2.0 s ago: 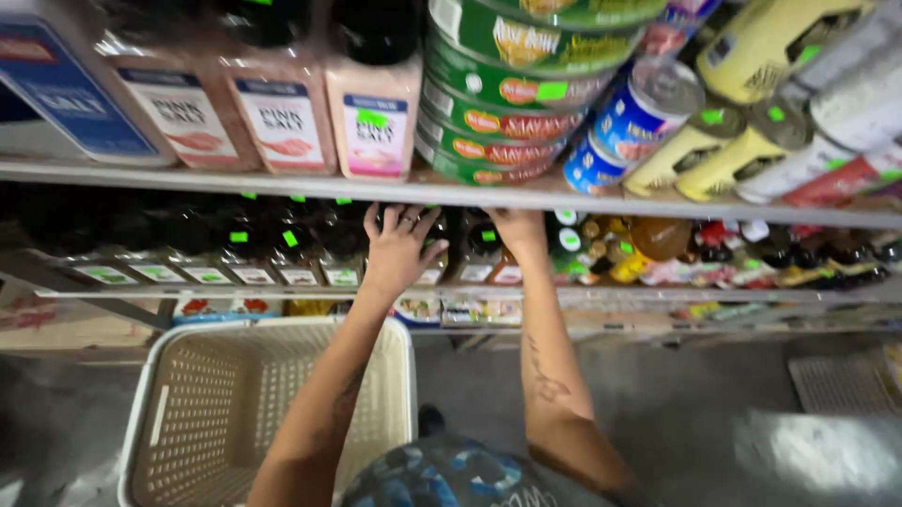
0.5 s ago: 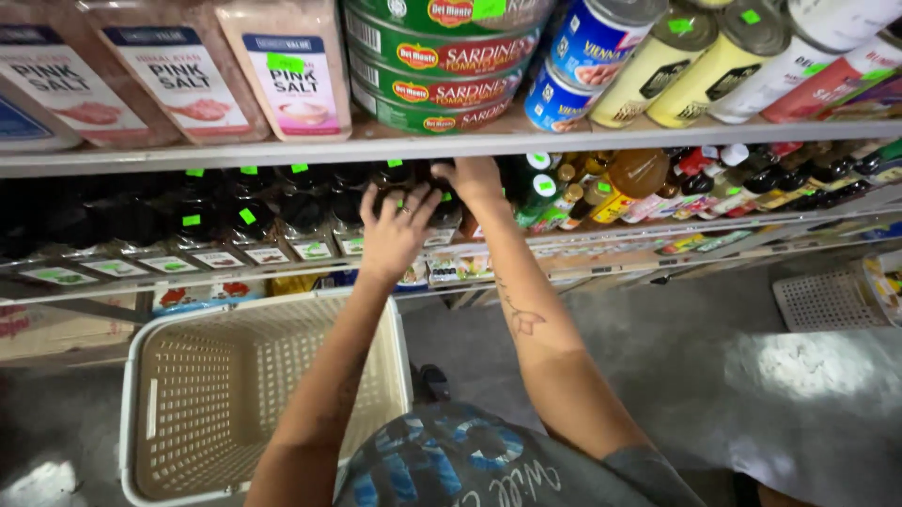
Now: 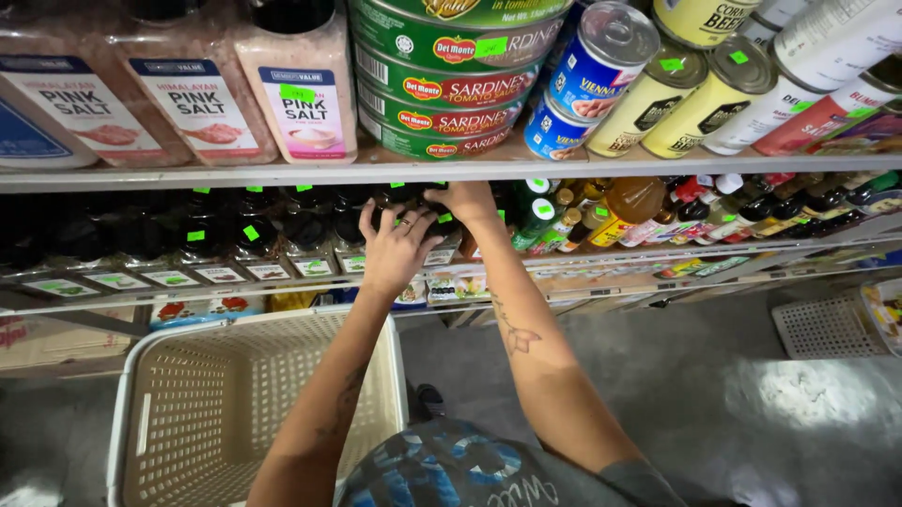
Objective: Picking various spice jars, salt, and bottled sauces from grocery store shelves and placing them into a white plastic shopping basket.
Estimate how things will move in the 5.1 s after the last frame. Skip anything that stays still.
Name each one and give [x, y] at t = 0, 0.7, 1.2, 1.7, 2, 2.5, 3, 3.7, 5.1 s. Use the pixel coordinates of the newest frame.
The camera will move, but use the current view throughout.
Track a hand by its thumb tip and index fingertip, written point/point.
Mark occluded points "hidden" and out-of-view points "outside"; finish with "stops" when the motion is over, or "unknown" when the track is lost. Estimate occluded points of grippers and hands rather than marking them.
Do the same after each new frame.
red spice jar with black lid: [469, 242] [469, 242] [469, 242] [469, 242] [469, 242] [497, 239] [484, 236] [472, 234] [472, 234]
left hand: [436, 238]/[432, 212] [443, 221]/[426, 187] [442, 233]/[423, 192] [434, 255]/[436, 213] [479, 243]/[482, 203] [485, 234]/[491, 213] [464, 258]/[475, 207] [460, 218]/[453, 190] [447, 208]/[461, 182]
right hand: [427, 194]/[437, 168] [439, 154]/[447, 126] [461, 173]/[468, 166] [465, 256]/[466, 237] [501, 268]/[515, 242] [497, 270]/[506, 246] [495, 265]/[505, 234] [486, 194]/[498, 165] [460, 130]/[460, 117]

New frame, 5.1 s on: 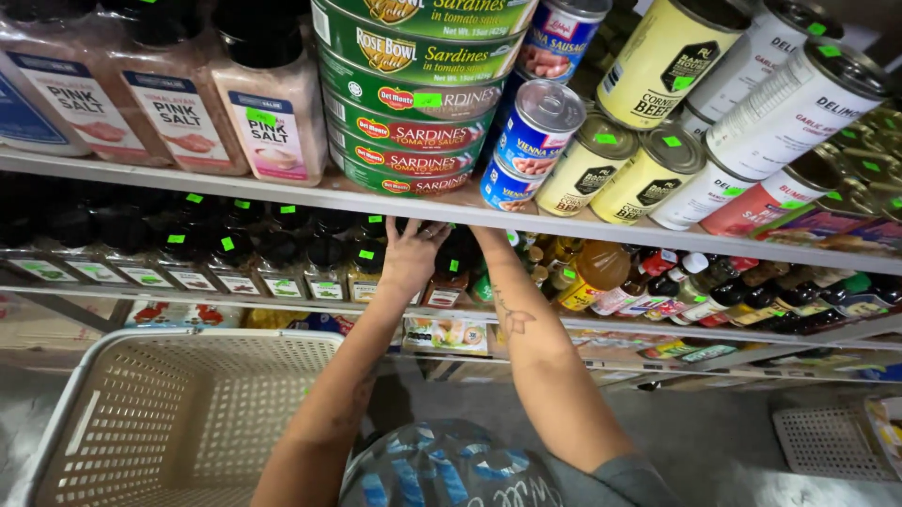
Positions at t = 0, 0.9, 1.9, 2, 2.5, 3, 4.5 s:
red spice jar with black lid: [450, 277] [452, 288] [461, 295] [462, 295] [459, 289] stops
green bottle with white cap: [510, 239] [510, 239] [510, 239] [510, 239] [504, 253] [496, 251] [504, 257]
left hand: [430, 250]/[446, 228] [452, 295]/[466, 260] [452, 301]/[467, 260] [453, 298]/[468, 260] [472, 327]/[477, 314] [484, 331]/[495, 313] [461, 236]/[455, 221]
right hand: [449, 181]/[451, 170] [501, 279]/[513, 259] [484, 287]/[501, 260] [483, 288]/[501, 260] [500, 250]/[516, 235] [480, 252]/[500, 235] [495, 213]/[500, 205]

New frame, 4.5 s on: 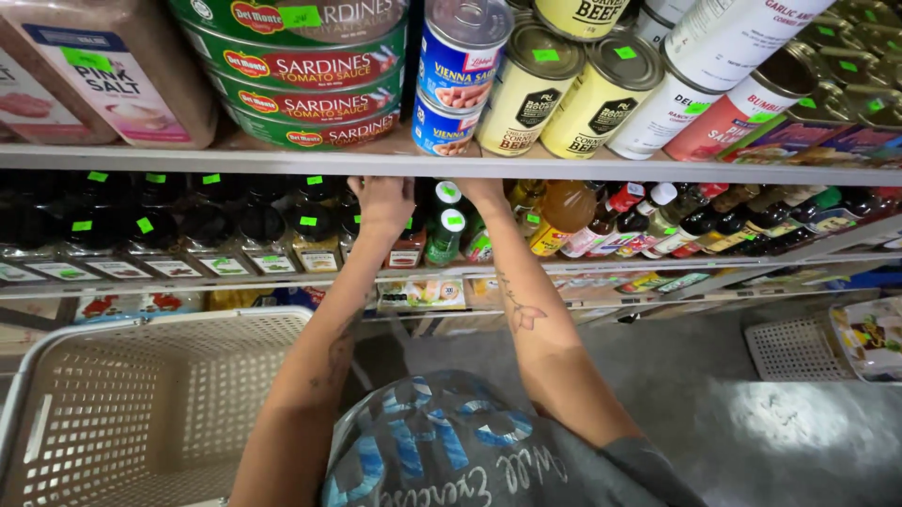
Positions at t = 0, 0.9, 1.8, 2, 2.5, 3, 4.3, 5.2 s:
left hand: [408, 182]/[399, 166] [402, 179]/[402, 170] [433, 214]/[436, 205] [469, 278]/[475, 268] [462, 297]/[465, 281] [461, 291]/[462, 268] stops
right hand: [442, 153]/[448, 144] [456, 95]/[461, 77] [494, 186]/[500, 174] [490, 226]/[504, 210] [479, 237]/[492, 221] [467, 242]/[481, 226] [465, 222]/[474, 209] [457, 166]/[462, 152]

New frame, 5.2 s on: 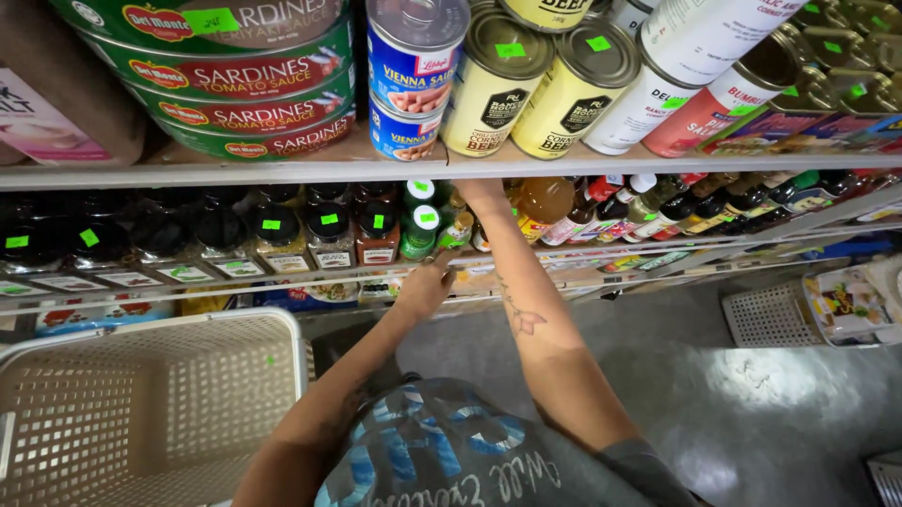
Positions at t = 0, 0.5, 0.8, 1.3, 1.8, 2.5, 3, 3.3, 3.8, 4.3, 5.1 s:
yellow oil bottle with white cap: [503, 189] [503, 189] [503, 189] [503, 189] [503, 189] [503, 189] [503, 189] [499, 178] [501, 170] [501, 178] [479, 191]
amber vinegar bottle with yellow label: [541, 204] [541, 204] [541, 204] [541, 204] [538, 201] [564, 198] [549, 204] [542, 203] [559, 185] [559, 185] [538, 196]
left hand: [454, 273]/[455, 248] [452, 274]/[455, 248] [445, 275]/[445, 251] [452, 270]/[452, 259] [459, 211]/[459, 205] [461, 160]/[457, 146] [467, 139]/[465, 123] [485, 121]/[484, 110] [493, 110]/[488, 101] [476, 117]/[471, 110] [461, 161]/[456, 139]
right hand: [441, 145]/[446, 131] [441, 149]/[447, 134] [509, 212]/[512, 203] [514, 229]/[517, 219] [499, 171]/[510, 164] [488, 168]/[501, 159] [522, 182]/[523, 169] [519, 159]/[524, 151] [487, 162]/[508, 131] [487, 156]/[507, 139] [523, 210]/[530, 198]

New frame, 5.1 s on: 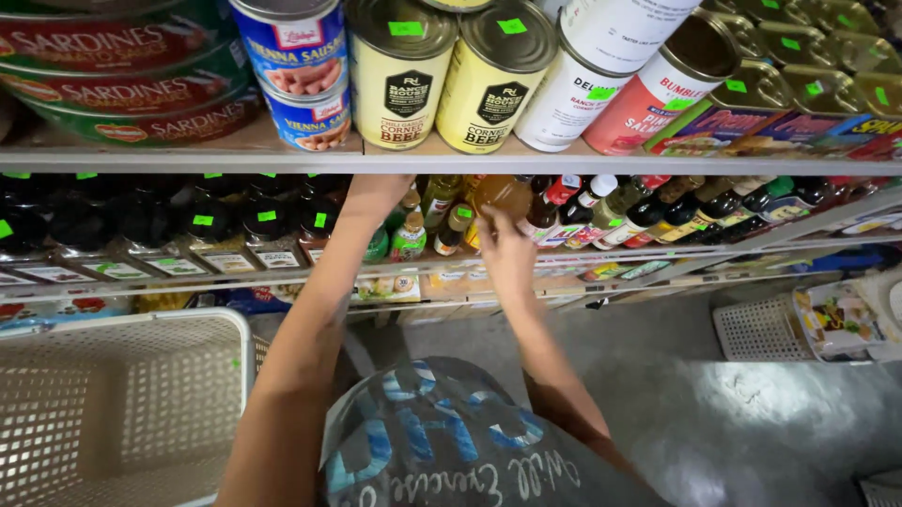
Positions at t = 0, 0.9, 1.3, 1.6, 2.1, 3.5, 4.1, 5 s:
amber vinegar bottle with yellow label: [498, 201] [495, 207] [495, 207] [495, 207] [495, 207] [485, 217] stops
left hand: [420, 163]/[416, 141] [410, 238]/[415, 212] [409, 234]/[413, 213] [402, 241]/[417, 211] [401, 241]/[416, 214] [479, 290]/[467, 254] [477, 282]/[463, 254] [485, 277]/[481, 245]
right hand: [481, 215]/[489, 203] [434, 231]/[450, 210] [433, 240]/[452, 213] [431, 253]/[451, 237] [426, 250]/[450, 238] [496, 187]/[516, 191] [494, 188]/[514, 191] [494, 121]/[525, 107]

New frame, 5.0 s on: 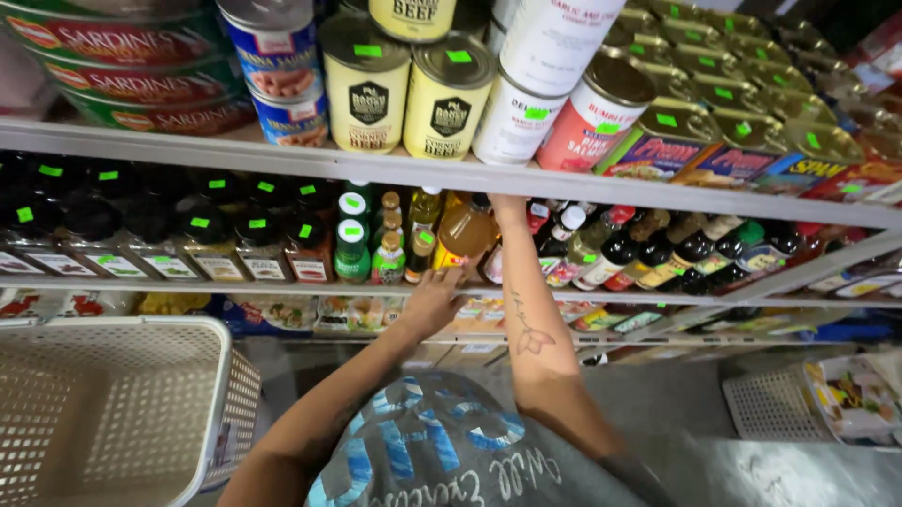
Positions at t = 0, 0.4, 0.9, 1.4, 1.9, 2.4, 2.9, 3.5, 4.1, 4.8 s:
dark bottle with red cap and pink label: [500, 256] [500, 256] [500, 256] [500, 256] [515, 240] [511, 244] [500, 248] stops
left hand: [465, 300]/[462, 268] [467, 295]/[460, 267] [466, 293]/[459, 263] [457, 292]/[456, 281] [461, 299]/[458, 278] [461, 295]/[450, 274] [483, 300]/[476, 276] [484, 301]/[477, 277] [489, 297]/[479, 274] [493, 292]/[491, 268]
right hand: [475, 152]/[505, 140] [483, 153]/[501, 141] [489, 161]/[498, 147] [543, 252]/[548, 236] [522, 228]/[547, 210] [510, 227]/[531, 221] [500, 230]/[517, 225] [526, 234]/[525, 214] [515, 187]/[522, 177] [507, 187]/[504, 182]

